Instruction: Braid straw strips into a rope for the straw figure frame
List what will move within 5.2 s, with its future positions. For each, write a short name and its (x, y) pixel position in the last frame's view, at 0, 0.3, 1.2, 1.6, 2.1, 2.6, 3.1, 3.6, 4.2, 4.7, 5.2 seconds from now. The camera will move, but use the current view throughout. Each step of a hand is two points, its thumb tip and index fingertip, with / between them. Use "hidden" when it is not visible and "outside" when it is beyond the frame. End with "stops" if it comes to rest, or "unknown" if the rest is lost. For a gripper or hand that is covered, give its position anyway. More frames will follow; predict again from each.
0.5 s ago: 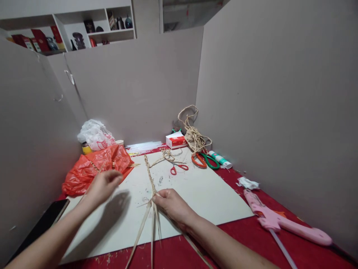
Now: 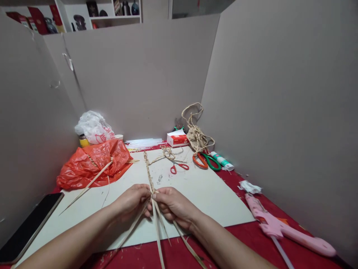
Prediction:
left hand: (152, 195)/(154, 195) (153, 196)/(152, 199) (155, 192)/(153, 199) (155, 192)/(155, 196) (155, 191)/(157, 193) (156, 191)/(158, 193) (159, 196)/(159, 193) (157, 194)/(161, 192) (156, 193)/(162, 194) (159, 195)/(158, 194) (157, 195)/(155, 197)
right hand: (152, 195)/(158, 202) (154, 197)/(161, 202) (151, 202)/(159, 208) (161, 208)/(166, 211) (158, 206)/(168, 211) (154, 194)/(152, 204) (155, 196)/(153, 205) (154, 194)/(160, 200) (155, 195)/(161, 201) (158, 200)/(159, 205) (159, 196)/(164, 206)

